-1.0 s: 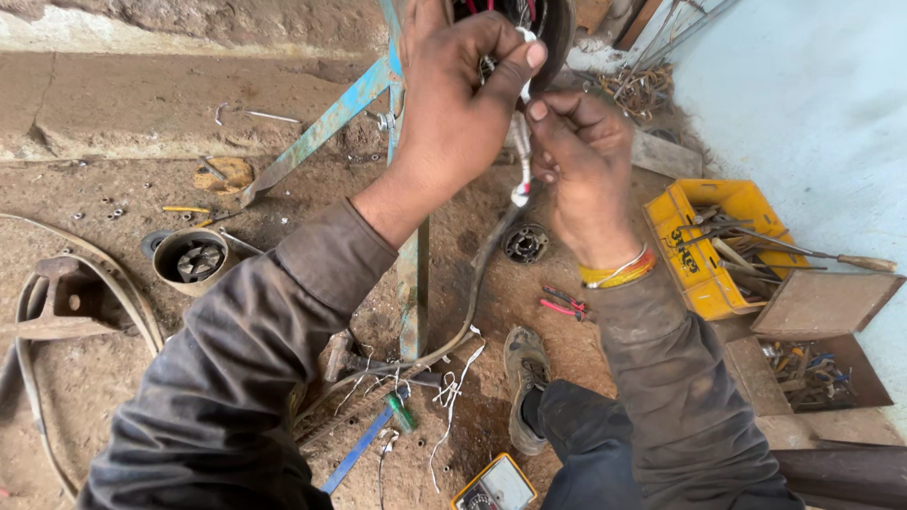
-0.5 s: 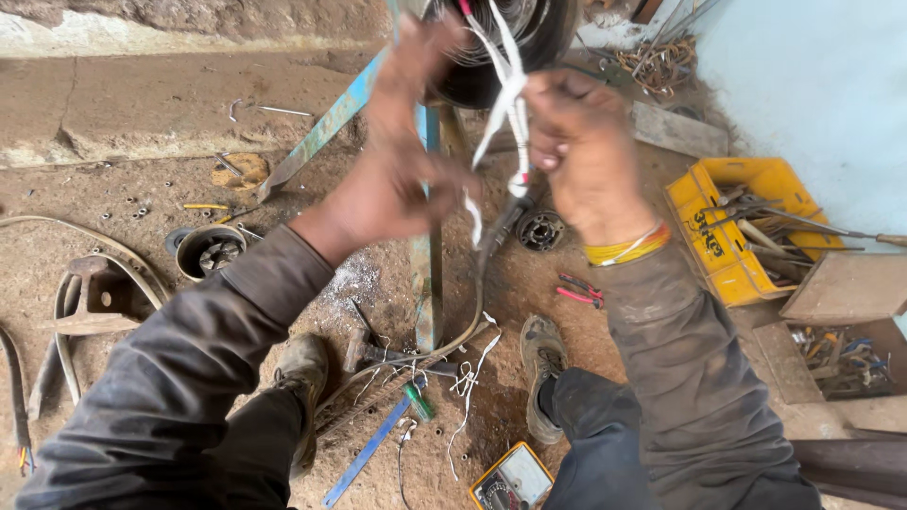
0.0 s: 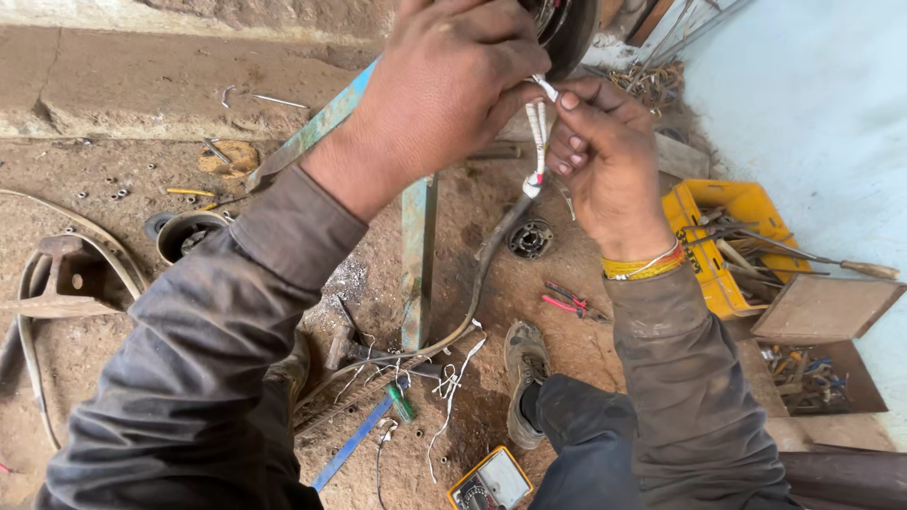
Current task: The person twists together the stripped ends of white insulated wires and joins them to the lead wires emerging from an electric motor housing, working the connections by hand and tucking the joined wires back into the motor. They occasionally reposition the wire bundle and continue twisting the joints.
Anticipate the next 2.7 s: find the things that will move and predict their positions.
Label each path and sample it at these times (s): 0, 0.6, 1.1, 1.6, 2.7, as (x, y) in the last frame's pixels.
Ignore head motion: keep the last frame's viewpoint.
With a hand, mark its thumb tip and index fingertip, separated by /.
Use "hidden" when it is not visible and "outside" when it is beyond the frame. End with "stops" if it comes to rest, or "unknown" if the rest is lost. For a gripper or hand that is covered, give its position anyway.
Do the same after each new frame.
white insulated wire bundle with grey cable: (539, 127) (535, 124) (537, 115) (530, 129) (528, 168)
white binding tape strip: (546, 88) (539, 95) (536, 100) (513, 104) hidden
left hand: (522, 102)/(536, 56) (524, 91)/(570, 67) (536, 156)/(573, 127) (497, 159)/(499, 91) (558, 77)/(514, 82)
right hand: (570, 103)/(561, 103) (559, 117)/(550, 104) (568, 101)/(559, 97) (556, 104)/(543, 119) (534, 124)/(538, 119)

